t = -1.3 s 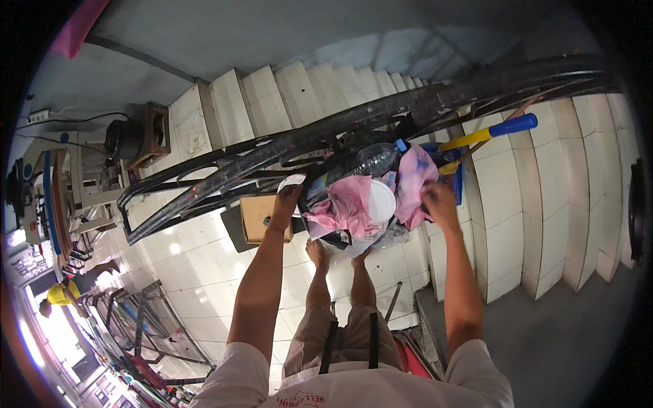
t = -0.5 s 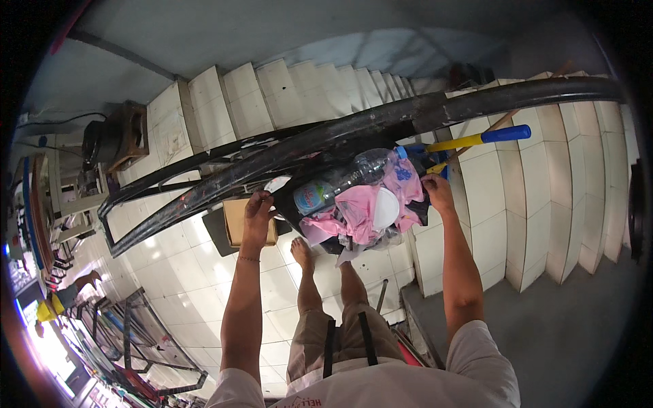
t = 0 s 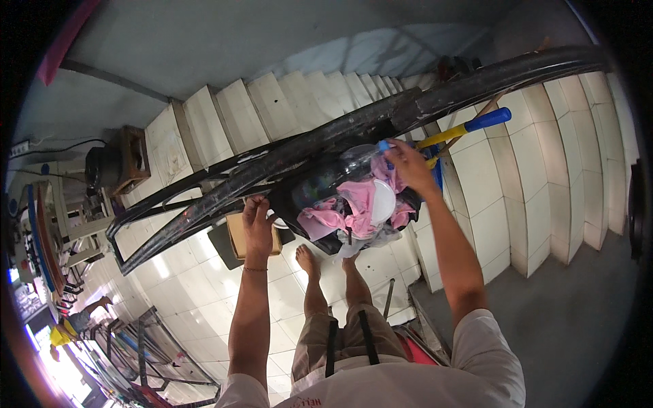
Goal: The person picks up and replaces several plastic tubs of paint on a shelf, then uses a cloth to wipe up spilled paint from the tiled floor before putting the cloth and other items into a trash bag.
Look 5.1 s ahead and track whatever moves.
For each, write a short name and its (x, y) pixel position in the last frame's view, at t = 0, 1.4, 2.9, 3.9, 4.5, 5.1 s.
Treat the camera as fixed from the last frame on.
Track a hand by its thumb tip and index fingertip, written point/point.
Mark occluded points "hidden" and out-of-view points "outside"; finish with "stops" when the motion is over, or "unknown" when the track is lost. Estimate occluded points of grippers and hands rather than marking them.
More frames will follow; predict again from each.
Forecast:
black trash bag: (342, 202) (344, 202) (367, 205) (367, 205) (367, 188) (383, 182)
clear plastic bottle with blue cap: (342, 171) (373, 171) stops
left hand: (266, 201)/(265, 201) (267, 204)/(266, 203) (299, 257)/(303, 259) (318, 255)/(314, 251) (317, 232)/(310, 222) (323, 224)/(322, 221)
right hand: (391, 155)/(395, 142) (389, 176)/(390, 172) (446, 220)/(445, 214) (424, 224)/(422, 229) (424, 157)/(425, 155) (452, 157)/(448, 154)

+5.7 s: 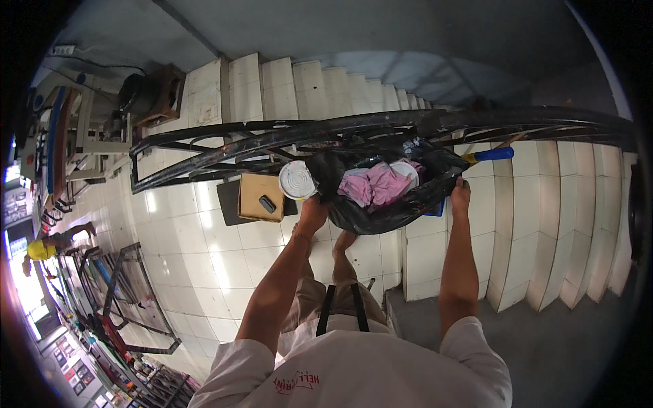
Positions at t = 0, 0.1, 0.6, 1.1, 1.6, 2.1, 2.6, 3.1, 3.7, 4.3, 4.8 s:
black trash bag: (386, 192) (380, 190) (369, 185) stops
cardboard box with a black device on top: (261, 197) (261, 197) (261, 197) (261, 197) (261, 197) (261, 197) (261, 197) (263, 198) (249, 258) outside outside
left hand: (332, 201)/(324, 189) (336, 206)/(325, 192) (293, 184)/(292, 180) (309, 242)/(305, 236) (190, 280)/(191, 279) (207, 272)/(210, 273) (220, 254)/(219, 253) (243, 208)/(243, 207) (226, 262)/(224, 260) (307, 407)/(310, 406) outside
right hand: (459, 177)/(456, 178) (456, 178)/(462, 176) (379, 152)/(384, 138) (369, 238)/(375, 210) (427, 273)/(445, 259) (345, 332)/(350, 327) (293, 254)/(297, 254) (289, 211)/(293, 212) (287, 280)/(291, 281) outside outside

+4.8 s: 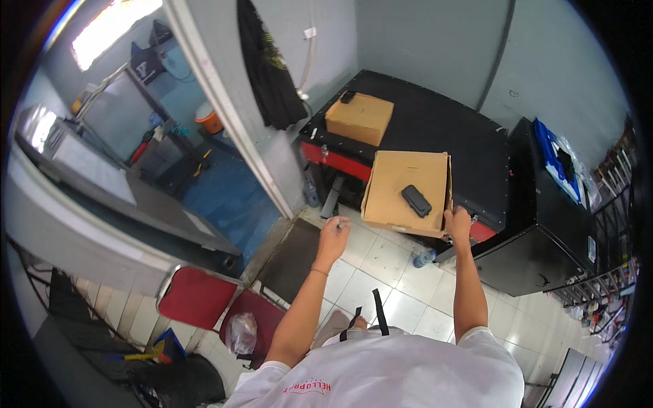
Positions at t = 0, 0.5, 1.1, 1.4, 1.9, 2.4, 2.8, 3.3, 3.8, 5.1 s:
cardboard box with a black device on top: (407, 192) (433, 148) (426, 138) stops
white rag: (236, 365) (236, 365) (236, 365) (236, 365) (247, 368) outside outside outside outside outside
dark fabric strip: hidden hidden (250, 364) (250, 364) (253, 370) outside outside outside outside outside
left hand: (347, 228)/(345, 223) (301, 280)/(301, 284) (398, 391)/(401, 390) (409, 372)/(412, 370) outside/(387, 406) outside outside outside outside outside
right hand: (448, 212)/(452, 214) (460, 167)/(464, 173) (370, 199)/(368, 194) (308, 283)/(302, 277) (252, 355)/(240, 341) (240, 393)/(244, 397) outside outside outside (235, 395)/(235, 393)

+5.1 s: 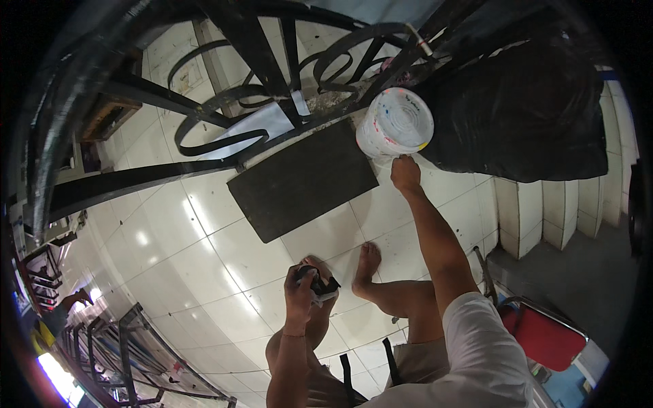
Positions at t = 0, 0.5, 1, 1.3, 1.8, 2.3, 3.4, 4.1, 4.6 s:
white rag: (316, 288) (289, 384) hidden hidden hidden hidden hidden hidden hidden
dark fabric strip: (320, 284) (304, 379) hidden hidden hidden hidden hidden hidden outside
translucent plastic loop: (398, 158) (432, 198) (611, 104) hidden hidden hidden hidden hidden hidden
left hand: (312, 272)/(311, 267) (276, 332)/(275, 328) outside/(257, 400) unknown
right hand: (396, 168)/(398, 168) (442, 224)/(445, 223) (614, 107)/(605, 98) unknown

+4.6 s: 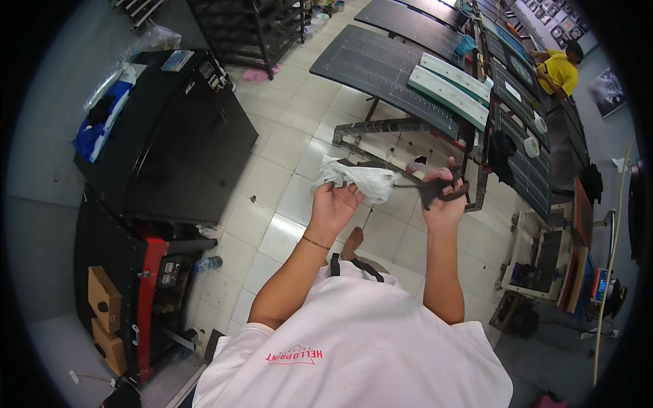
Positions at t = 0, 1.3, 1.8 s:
white rag: (355, 180) (309, 162) (435, 260)
dark fabric strip: (437, 190) (467, 214) (468, 277)
left hand: (332, 172)/(347, 163) (303, 154)/(316, 136) (446, 255)/(453, 254)
right hand: (460, 173)/(452, 158) (490, 200)/(484, 210) (456, 274)/(471, 257)

